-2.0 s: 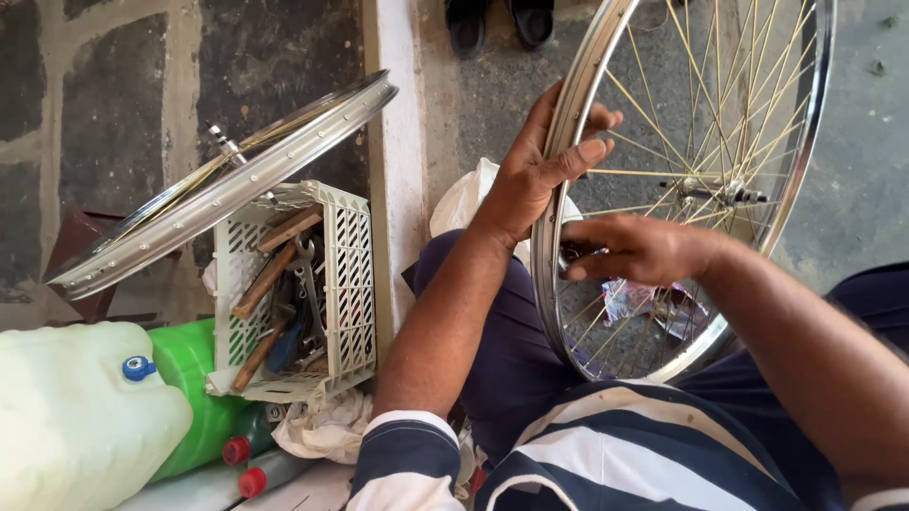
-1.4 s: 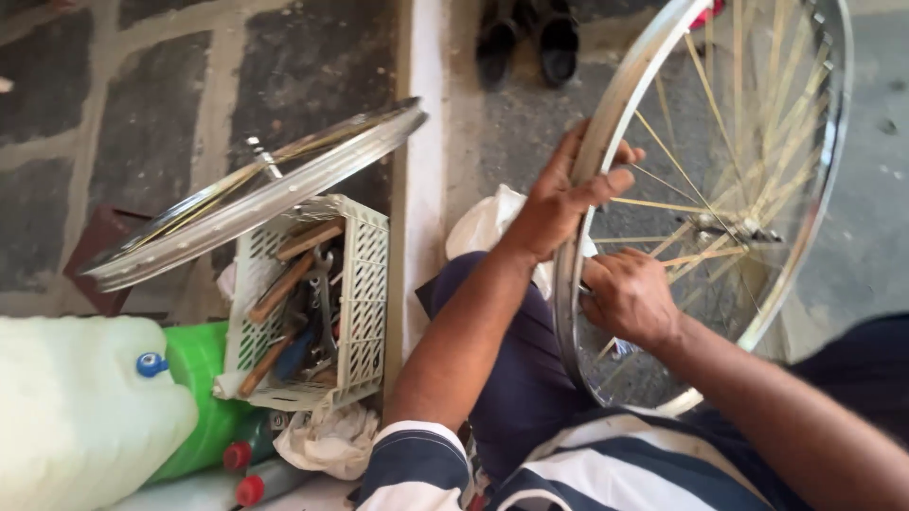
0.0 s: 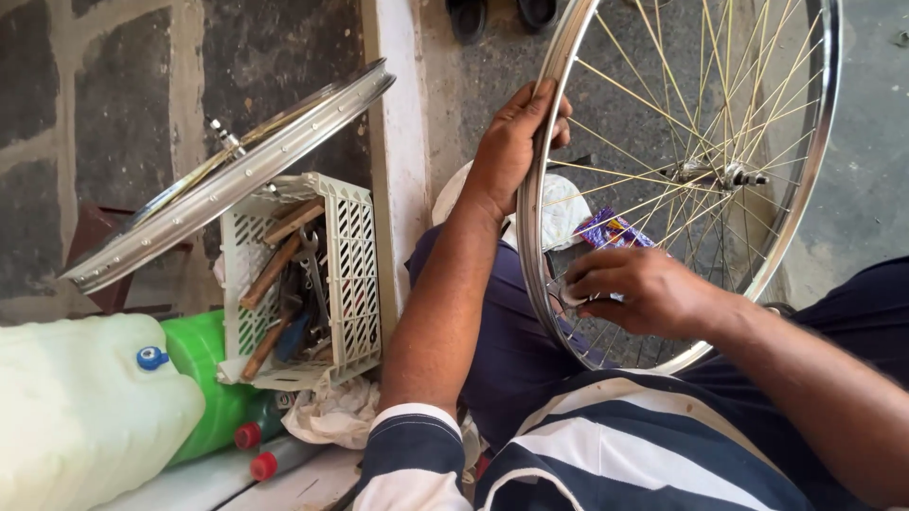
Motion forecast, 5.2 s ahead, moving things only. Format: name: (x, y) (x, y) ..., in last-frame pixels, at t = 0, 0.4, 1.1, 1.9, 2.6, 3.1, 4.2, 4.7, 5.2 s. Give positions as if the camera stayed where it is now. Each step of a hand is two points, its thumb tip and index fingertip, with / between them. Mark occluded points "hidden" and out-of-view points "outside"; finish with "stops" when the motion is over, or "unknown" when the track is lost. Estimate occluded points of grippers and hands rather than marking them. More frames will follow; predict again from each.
small round metal spoke wrench: (572, 294) (559, 245) (566, 244) (572, 262) (567, 287) (587, 234) (569, 246) (562, 267) (562, 293)
left hand: (545, 84)/(569, 109) (549, 89)/(577, 102) (561, 77)/(589, 108) (584, 114)/(589, 117) (551, 75)/(593, 68) (551, 82)/(585, 93) (550, 93)/(595, 108) (535, 77)/(585, 88) (540, 79)/(575, 108)
right hand: (584, 316)/(577, 296) (564, 252)/(560, 234) (574, 265)/(566, 233) (574, 290)/(585, 262) (576, 317)/(569, 298) (588, 259)/(593, 234) (570, 268)/(567, 241) (559, 285)/(561, 256) (562, 306)/(565, 290)

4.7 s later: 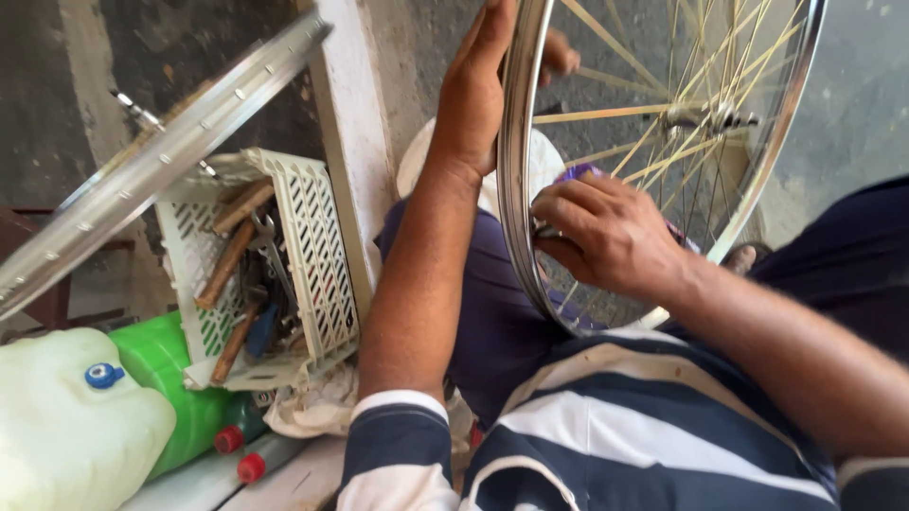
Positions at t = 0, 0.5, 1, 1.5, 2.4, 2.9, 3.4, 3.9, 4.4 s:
silver bicycle wheel with gold spokes: (696, 118) (697, 110) (703, 101) (698, 101) (682, 104) (689, 101) (701, 101) (690, 122) (700, 109)
small round metal spoke wrench: (543, 227) (544, 254) (541, 299) (536, 188) (530, 204) (531, 193) (538, 204) (535, 234) (538, 244)
left hand: (495, 1)/(555, 13) (501, 6)/(544, 40) (496, 3)/(539, 48) (491, 9)/(535, 7) (492, 13)/(542, 35) (491, 11)/(541, 34) (488, 14)/(541, 40) outside (506, 5)/(548, 3)
right hand: (540, 247)/(541, 215) (545, 270)/(546, 251) (544, 316)/(541, 293) (541, 190)/(536, 158) (533, 228)/(539, 215) (530, 221)/(530, 187) (547, 234)/(548, 219) (546, 247)/(533, 227) (565, 261)/(545, 248)

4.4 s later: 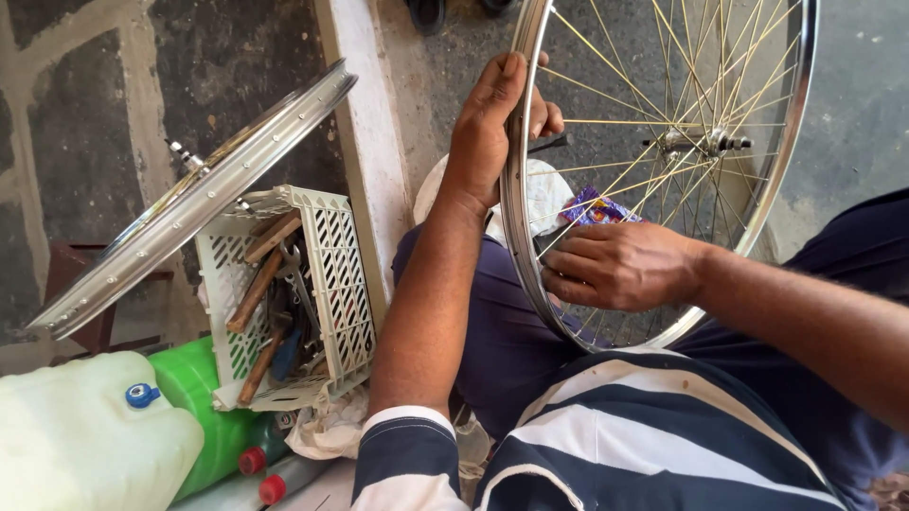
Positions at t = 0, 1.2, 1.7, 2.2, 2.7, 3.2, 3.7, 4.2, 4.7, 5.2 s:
silver bicycle wheel with gold spokes: (689, 142) (731, 124) (722, 106) (711, 88) (670, 124) (658, 162) (649, 163) (654, 159) (662, 154) (664, 155)
small round metal spoke wrench: (548, 270) hidden (678, 306) hidden hidden hidden (668, 185) (544, 245) (545, 251) (532, 254)
left hand: (510, 61)/(547, 57) (566, 87)/(578, 104) unknown
right hand: (574, 285)/(555, 273) (650, 220)/(657, 115) (711, 264)/(705, 251) (655, 337)/(651, 337) (664, 339)/(658, 335) (673, 304)/(666, 296) (682, 195)/(655, 150) (546, 270)/(545, 230) (545, 273)/(552, 244) (545, 276)/(537, 256)

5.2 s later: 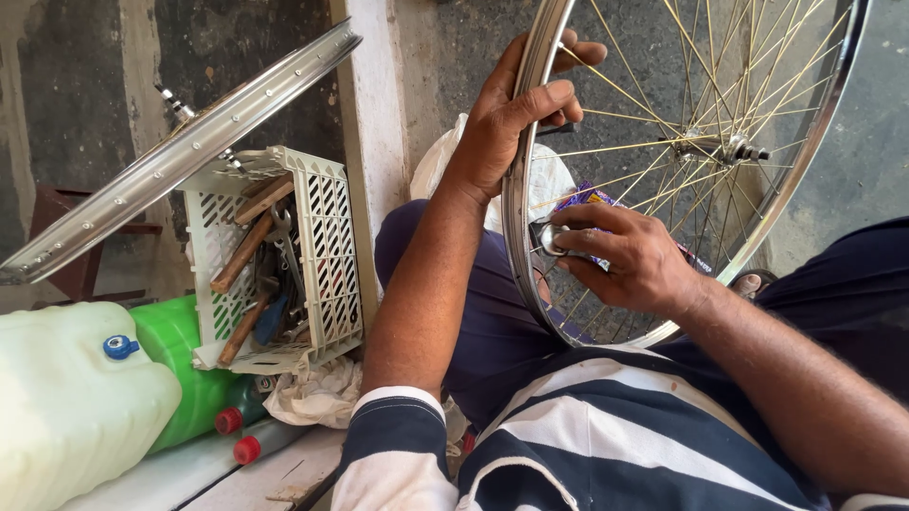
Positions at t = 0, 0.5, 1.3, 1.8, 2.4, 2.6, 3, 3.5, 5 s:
small round metal spoke wrench: (552, 238) (548, 244) (554, 245) (565, 230) (566, 238) (569, 237) (545, 245) (549, 253) (548, 260)
right hand: (563, 263)/(558, 241) (547, 271)/(540, 226) (551, 269)/(557, 245) (569, 252)/(569, 232) (567, 261)/(568, 239) (563, 264)/(570, 242) (547, 250)/(540, 232) (542, 268)/(547, 242) (542, 271)/(551, 251)

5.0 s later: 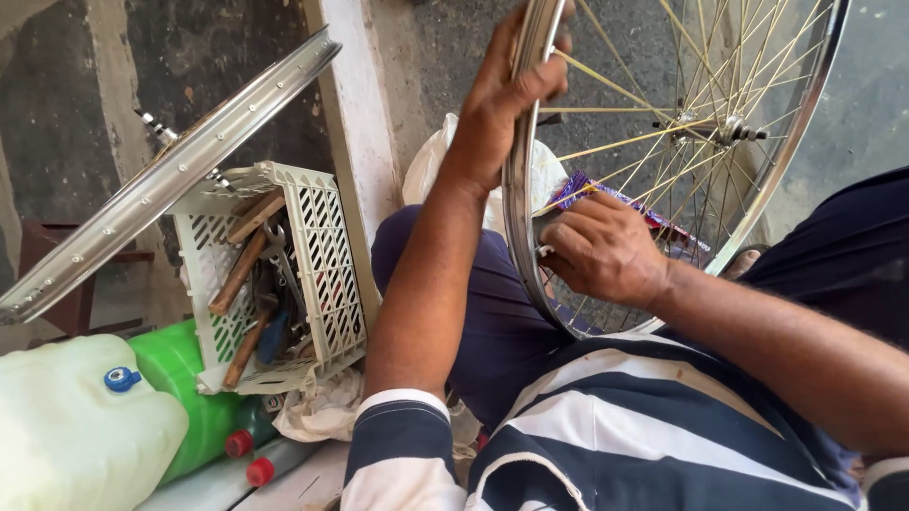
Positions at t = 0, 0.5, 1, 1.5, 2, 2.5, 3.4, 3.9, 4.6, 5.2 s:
small round metal spoke wrench: (545, 251) (540, 253) (546, 261) (552, 268) (571, 254) (557, 201) (544, 211) (544, 232) (548, 209) (542, 227)
left hand: (554, 76)/(553, 15) (543, 60)/(559, 7) (514, 52)/(559, 26) (505, 50)/(560, 24) (506, 63)/(546, 40) (524, 64)/(557, 29) (545, 85)/(560, 55) (567, 97)/(572, 63) (563, 85)/(568, 53) (523, 45)/outside
right hand: (541, 262)/(548, 242) (581, 273)/(542, 265) (564, 268)/(551, 261) (566, 264)/(555, 261) (596, 258)/(585, 240) (557, 228)/(558, 201) (540, 230)/(552, 217) (537, 239)/(549, 218) (545, 234)/(550, 208) (547, 251)/(535, 220)

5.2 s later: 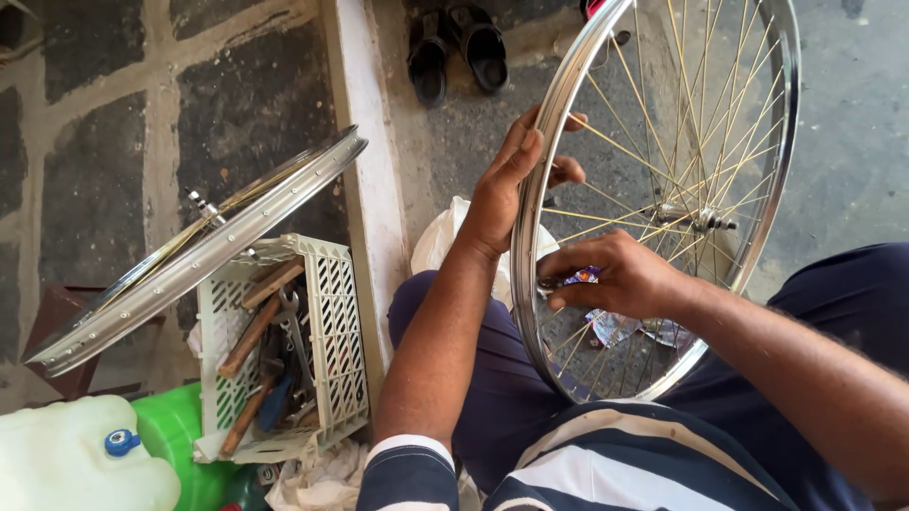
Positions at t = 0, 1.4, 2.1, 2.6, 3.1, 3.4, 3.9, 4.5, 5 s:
silver bicycle wheel with gold spokes: (686, 216) (684, 209) (691, 207) (686, 209) (689, 214) (673, 213) (720, 179) (717, 191) (706, 185)
small round metal spoke wrench: (548, 282) (580, 327) (568, 271) (551, 267) (551, 279) (546, 278) (546, 271) (546, 263) (553, 265)
left hand: (533, 131)/(557, 96) (540, 133)/(573, 136) (542, 137)/(575, 140) (538, 138)/(570, 137) (545, 139)/(576, 143) (542, 142)/(572, 146) (558, 160)/(561, 140) (547, 166)/(548, 131) (566, 147)/(572, 136)
right hand: (553, 305)/(542, 276) (581, 349)/(583, 338) (563, 299)/(573, 273) (557, 287)/(545, 262) (541, 283)/(549, 276) (553, 306)/(551, 278) (552, 299)/(565, 280) (550, 295)/(539, 274) (561, 295)/(556, 267)

